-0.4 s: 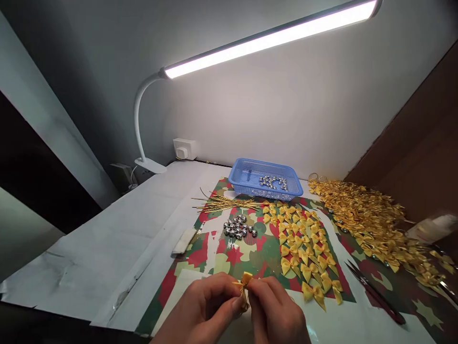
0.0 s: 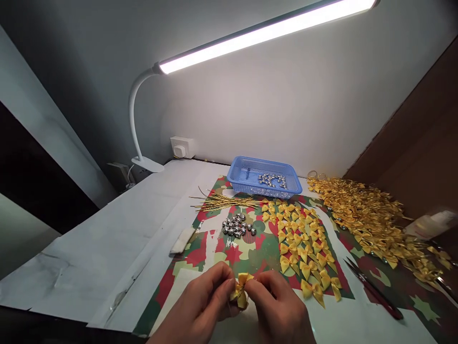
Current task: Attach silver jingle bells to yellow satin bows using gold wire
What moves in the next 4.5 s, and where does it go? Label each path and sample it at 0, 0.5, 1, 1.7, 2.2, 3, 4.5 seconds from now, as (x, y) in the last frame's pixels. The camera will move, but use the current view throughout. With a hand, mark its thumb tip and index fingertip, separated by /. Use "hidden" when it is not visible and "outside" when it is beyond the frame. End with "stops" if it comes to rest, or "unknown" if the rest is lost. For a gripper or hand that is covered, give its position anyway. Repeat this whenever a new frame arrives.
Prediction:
yellow satin bow with bell and gold loop: (241, 290) (243, 286) (244, 286) (244, 290) (236, 290) (241, 277) (235, 305)
thin yellow thread: hidden hidden hidden (259, 282) (294, 281) hidden (249, 305)
left hand: (242, 273)/(231, 301) (244, 283)/(241, 305) (244, 282)/(238, 306) (244, 285)/(234, 309) (238, 277)/(228, 303) (244, 274)/(240, 294) (234, 278)/(227, 310)
right hand: (259, 290)/(248, 301) (254, 290)/(246, 300) (252, 289)/(243, 297) (272, 277)/(264, 288) (391, 262)/(378, 267) (241, 290)/(241, 300) (249, 293)/(257, 315)

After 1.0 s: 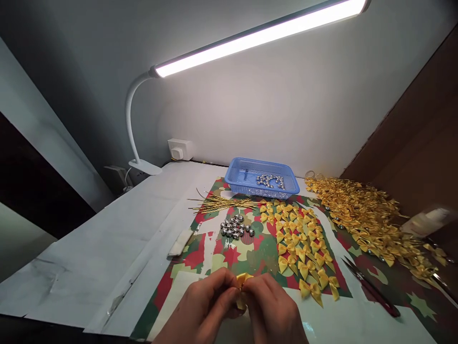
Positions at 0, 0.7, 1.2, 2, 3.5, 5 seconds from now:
yellow satin bow with bell and gold loop: (242, 288) (242, 292) (235, 292) (239, 279) (233, 307) (232, 308)
thin yellow thread: hidden (257, 283) (292, 281) hidden (247, 307) (256, 289)
left hand: (242, 284)/(237, 307) (242, 287)/(233, 311) (236, 279)/(226, 305) (242, 276)/(239, 295) (232, 280)/(225, 312) unknown
right hand: (250, 291)/(241, 299) (270, 278)/(262, 289) (387, 260)/(375, 266) (239, 291)/(240, 301) (247, 295)/(255, 317) (274, 284)/(269, 298)

